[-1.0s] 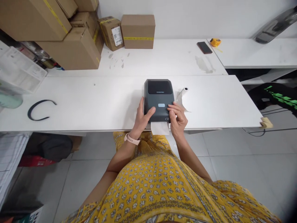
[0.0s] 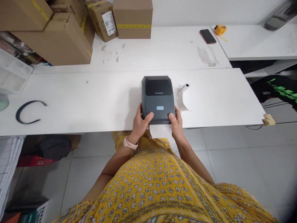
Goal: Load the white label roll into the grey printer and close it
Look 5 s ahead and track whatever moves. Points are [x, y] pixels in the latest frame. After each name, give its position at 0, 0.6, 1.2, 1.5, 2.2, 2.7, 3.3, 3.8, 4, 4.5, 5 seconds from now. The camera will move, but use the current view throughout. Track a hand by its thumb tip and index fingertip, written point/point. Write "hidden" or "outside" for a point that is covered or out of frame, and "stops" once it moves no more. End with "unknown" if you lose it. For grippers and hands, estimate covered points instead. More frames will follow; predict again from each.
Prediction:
grey label printer: [158, 100] [158, 102] [158, 100] [159, 102] [159, 96] [158, 82] [159, 80] stops
large white label roll: hidden hidden hidden hidden [156, 97] [156, 97] [154, 98] [159, 94] [195, 87] [183, 85] [175, 85]
left hand: [152, 115]/[144, 104] [162, 131]/[157, 139] [140, 123]/[144, 124] [148, 119]/[144, 106] [135, 91]/[134, 84] [146, 100]/[143, 96] [145, 100]/[144, 98] [145, 100]/[143, 98] [145, 100]/[144, 98] [146, 100]/[146, 102] [146, 100]/[146, 102]
right hand: [170, 114]/[172, 104] [172, 121]/[164, 111] [162, 114]/[157, 109] [169, 119]/[170, 103] [189, 84]/[192, 53] [198, 8]/[176, 9] [150, 96]/[149, 86] [160, 104]/[152, 90] [195, 97]/[180, 72] [183, 89]/[178, 75] [174, 91]/[171, 79]

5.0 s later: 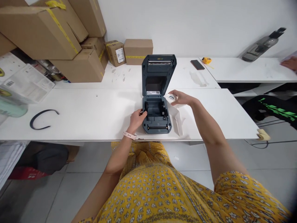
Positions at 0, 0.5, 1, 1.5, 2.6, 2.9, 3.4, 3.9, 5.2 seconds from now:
grey label printer: [157, 96] [157, 96] [157, 96] [157, 96] [157, 96] [157, 96] [157, 96] [157, 96] [157, 111]
small white paper roll: [181, 116] [181, 116] [185, 111] [210, 107] [153, 117] [154, 116] stops
right hand: [170, 105]/[168, 95] [190, 115]/[182, 111] [180, 113]/[181, 109] [213, 109]/[203, 106] [152, 111]/[151, 113] [152, 110]/[151, 113] [153, 114]/[151, 111] [169, 75]/[164, 72] [166, 123]/[167, 114]

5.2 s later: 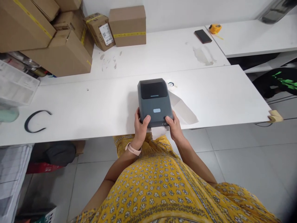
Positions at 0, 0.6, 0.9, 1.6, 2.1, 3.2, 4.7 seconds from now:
grey label printer: [155, 103] [155, 104] [155, 105] [153, 105] [155, 101] [153, 86] [153, 86]
left hand: [148, 115]/[141, 106] [146, 129]/[146, 133] [161, 130]/[159, 136] [139, 124]/[137, 115] [140, 111]/[136, 104] [146, 105]/[139, 90] [143, 106]/[137, 89]
right hand: [165, 116]/[166, 104] [171, 124]/[174, 107] [169, 124]/[168, 111] [161, 116]/[154, 113] [171, 102]/[183, 73] [161, 74]/[153, 71] unknown

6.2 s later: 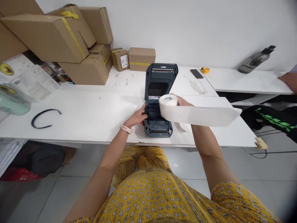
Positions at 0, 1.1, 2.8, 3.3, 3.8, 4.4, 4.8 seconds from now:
grey label printer: [158, 101] [159, 100] [159, 117] stops
large white label roll: [169, 107] [157, 113] stops
left hand: [150, 115]/[144, 103] [148, 111]/[143, 104] [154, 123]/[151, 121] [157, 126]/[152, 121] [156, 126]/[152, 121] [155, 141]/[151, 142] [164, 142]/[161, 146]
right hand: [168, 110]/[164, 101] [180, 56]/[171, 59] [168, 126]/[166, 121] [168, 126]/[168, 121] [168, 127]/[168, 122] [169, 127]/[170, 119] [166, 128]/[163, 122]

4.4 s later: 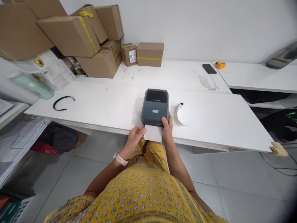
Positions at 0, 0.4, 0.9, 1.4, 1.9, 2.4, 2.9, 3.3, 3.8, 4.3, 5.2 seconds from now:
grey label printer: [155, 108] [155, 107] [155, 107] [156, 107] [155, 105] [155, 101] [155, 87] [151, 83] stops
large white label roll: [156, 105] [156, 105] [156, 105] [156, 105] [156, 105] [156, 105] [156, 105] [156, 105] [156, 105] [156, 105] [189, 82]
left hand: [147, 129]/[146, 130] [154, 130]/[153, 134] [146, 123]/[143, 133] [142, 118]/[141, 109] [142, 119]/[141, 110] [139, 113]/[140, 102] [148, 99]/[147, 95] [146, 106]/[145, 95] stops
right hand: [163, 117]/[167, 111] [159, 117]/[156, 112] [156, 117]/[155, 111] [170, 119]/[170, 111] [165, 121]/[171, 112] [169, 115]/[172, 103] [171, 62]/[176, 52] [168, 76]/[168, 75] [154, 79]/[153, 78] [151, 95]/[151, 93] [184, 82]/[187, 67]

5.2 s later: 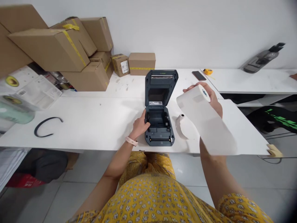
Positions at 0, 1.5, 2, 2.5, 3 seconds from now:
large white label roll: [194, 99] [174, 103] stops
small white paper roll: [181, 119] [176, 117] [157, 126] stops
left hand: [147, 123]/[145, 109] [147, 123]/[145, 109] [149, 122]/[144, 109] [150, 122]/[147, 110] [162, 140]/[161, 140]
right hand: [192, 103]/[191, 85] [174, 122]/[171, 117] [156, 125]/[154, 123] stops

